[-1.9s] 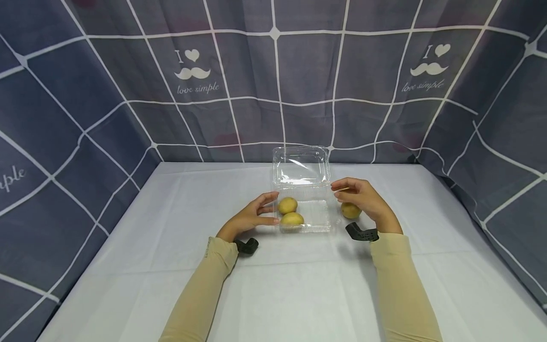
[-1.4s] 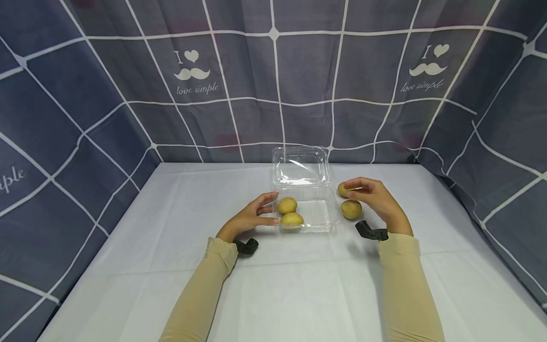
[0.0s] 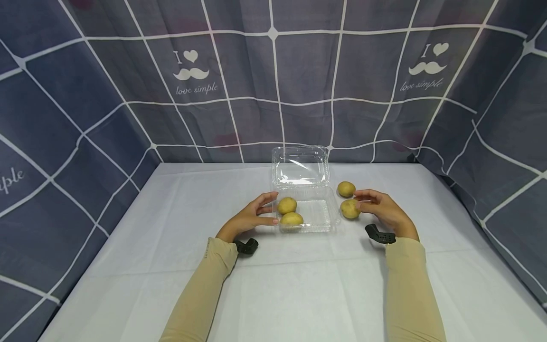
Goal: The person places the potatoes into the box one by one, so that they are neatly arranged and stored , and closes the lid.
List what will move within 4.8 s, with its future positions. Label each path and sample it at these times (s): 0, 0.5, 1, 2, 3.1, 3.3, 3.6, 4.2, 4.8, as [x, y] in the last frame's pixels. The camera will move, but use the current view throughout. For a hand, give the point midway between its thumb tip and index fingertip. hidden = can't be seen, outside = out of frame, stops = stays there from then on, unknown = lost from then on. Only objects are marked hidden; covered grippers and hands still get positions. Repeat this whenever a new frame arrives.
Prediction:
larger yellow potato: [350, 209] [351, 209] [351, 208] [352, 206] [339, 200] [334, 201] [328, 203] [321, 205] [317, 208]
right hand: [354, 202] [353, 206] [353, 208] [354, 205] [341, 200] [337, 202] [330, 203] [322, 206] [316, 209]

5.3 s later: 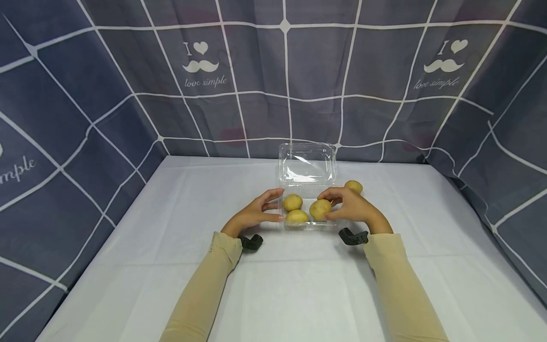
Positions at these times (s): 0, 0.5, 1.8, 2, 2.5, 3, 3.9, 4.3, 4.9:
right hand: [320, 211] [320, 214] [320, 215] [319, 214] [320, 216] [319, 215] [324, 197] [333, 187] [356, 179]

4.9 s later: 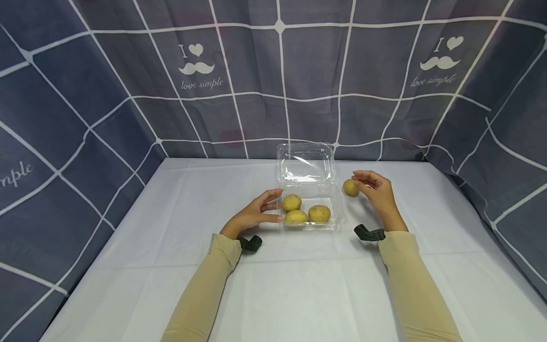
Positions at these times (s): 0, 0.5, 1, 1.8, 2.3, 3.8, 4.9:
small round yellow potato: [351, 187] [351, 187] [352, 187] [352, 187] [353, 188] [348, 188] [330, 189]
right hand: [353, 178] [361, 181] [358, 184] [354, 187] [354, 188] [347, 189] [331, 190]

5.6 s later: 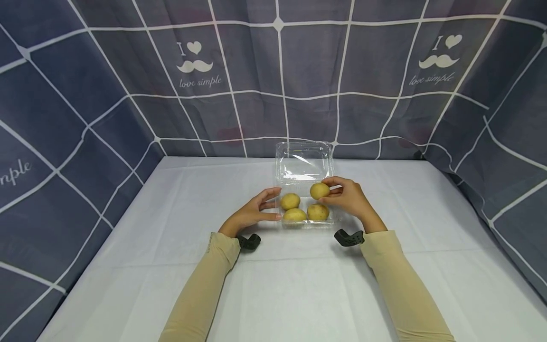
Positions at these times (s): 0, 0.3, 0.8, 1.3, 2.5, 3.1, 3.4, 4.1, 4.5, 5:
small round yellow potato: [320, 191] [319, 193] [318, 195] [317, 196] [308, 199] stops
right hand: [320, 193] [319, 194] [317, 195] [316, 194] [329, 186] [335, 184] [335, 180] [332, 176] stops

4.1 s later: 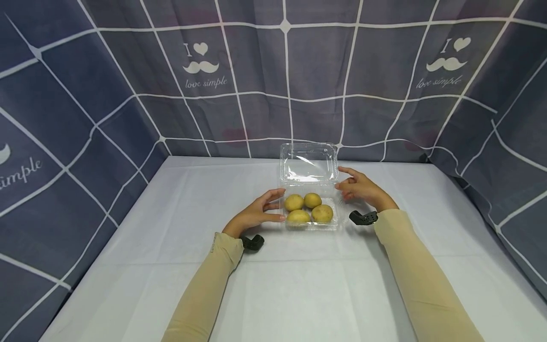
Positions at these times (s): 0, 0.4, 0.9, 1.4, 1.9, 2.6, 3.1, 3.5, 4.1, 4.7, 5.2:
hinged lid of clear plastic box: [309, 163] [309, 162] [310, 160] [312, 163] [313, 171] [313, 183] [313, 188] [312, 193] [312, 198] [312, 202] [312, 203]
right hand: [337, 178] [336, 177] [338, 177] [340, 182] [343, 186] [343, 194] [348, 185] [345, 190] [343, 199] [343, 205] [343, 205]

